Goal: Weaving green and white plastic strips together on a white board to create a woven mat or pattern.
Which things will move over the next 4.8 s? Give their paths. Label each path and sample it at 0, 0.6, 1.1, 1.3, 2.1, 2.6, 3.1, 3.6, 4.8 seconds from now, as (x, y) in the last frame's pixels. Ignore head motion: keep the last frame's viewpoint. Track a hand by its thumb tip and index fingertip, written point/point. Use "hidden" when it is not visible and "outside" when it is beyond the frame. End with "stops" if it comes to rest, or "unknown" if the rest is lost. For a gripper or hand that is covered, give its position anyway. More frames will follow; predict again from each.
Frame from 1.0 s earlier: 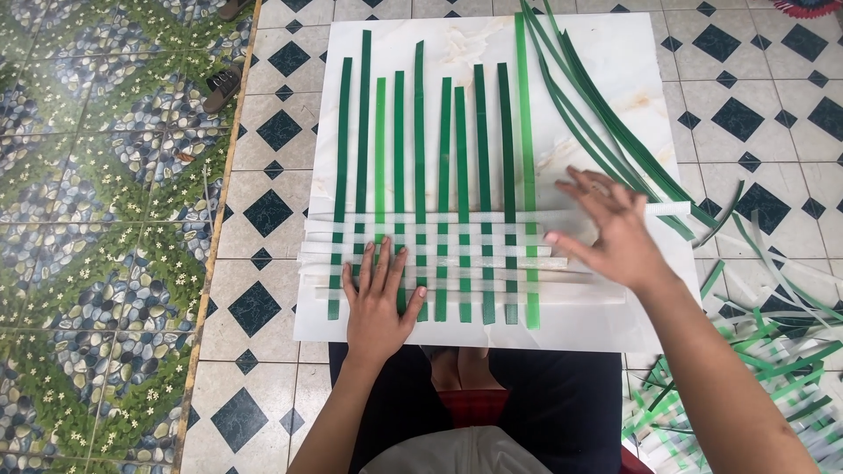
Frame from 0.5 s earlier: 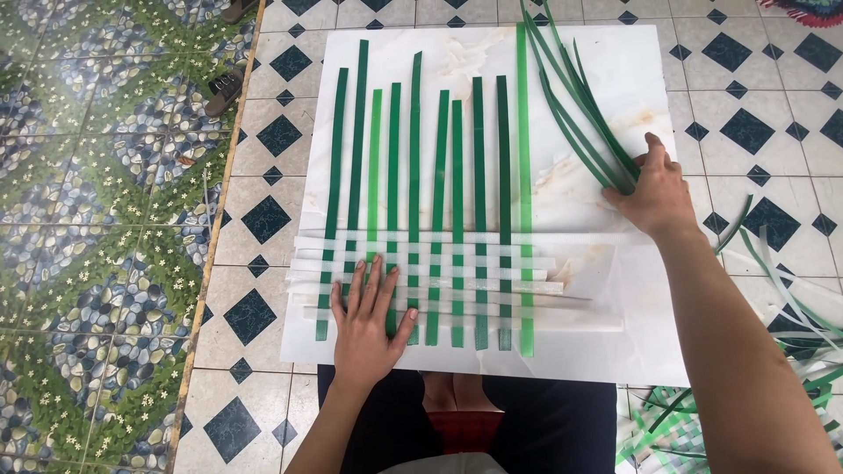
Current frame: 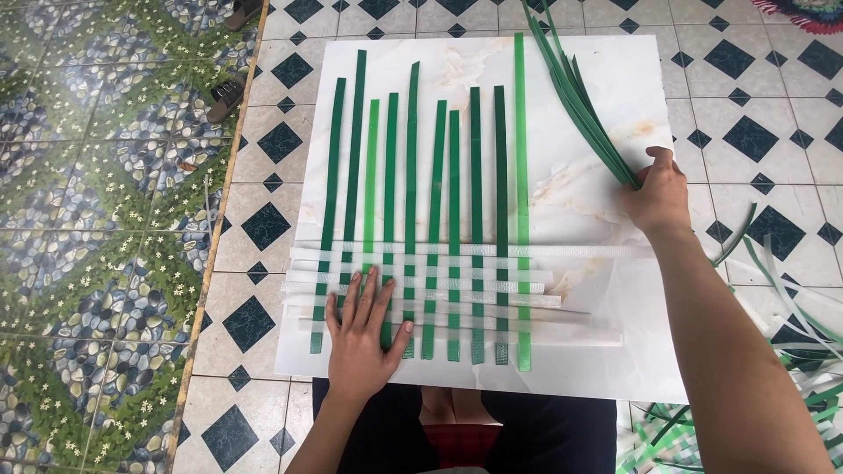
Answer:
bunch of curved green plastic strips: (587, 126) (605, 162) stops
left hand: (411, 323)/(394, 281) (409, 327)/(392, 286) (410, 334)/(393, 295) stops
right hand: (632, 191)/(647, 155) (501, 268)/(527, 215) (501, 329)/(529, 282) (523, 322)/(562, 281) (536, 317)/(541, 297) (520, 320)/(531, 296) (494, 333)/(531, 293) (494, 309)/(533, 265) (480, 320)/(523, 266)

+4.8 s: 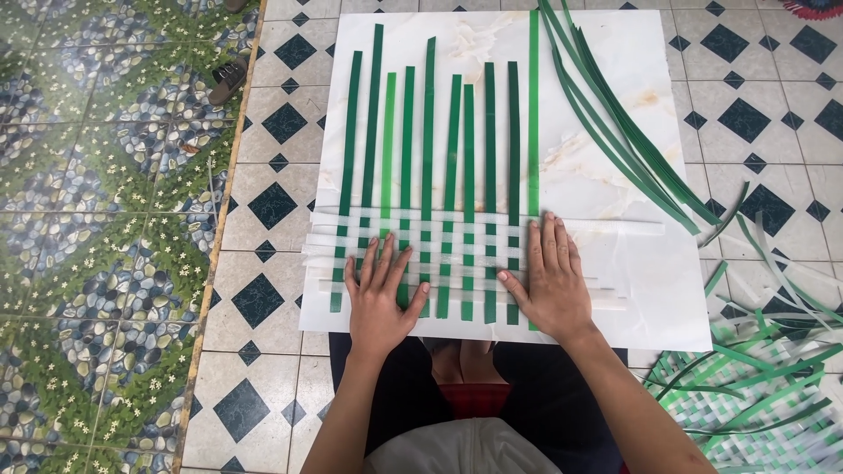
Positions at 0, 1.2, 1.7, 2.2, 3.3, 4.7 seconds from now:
left hand: (428, 284)/(412, 250) (461, 239)/(450, 202) (460, 242)/(449, 201) (458, 243)/(449, 201) (456, 241)/(433, 189) (456, 240)/(433, 199)

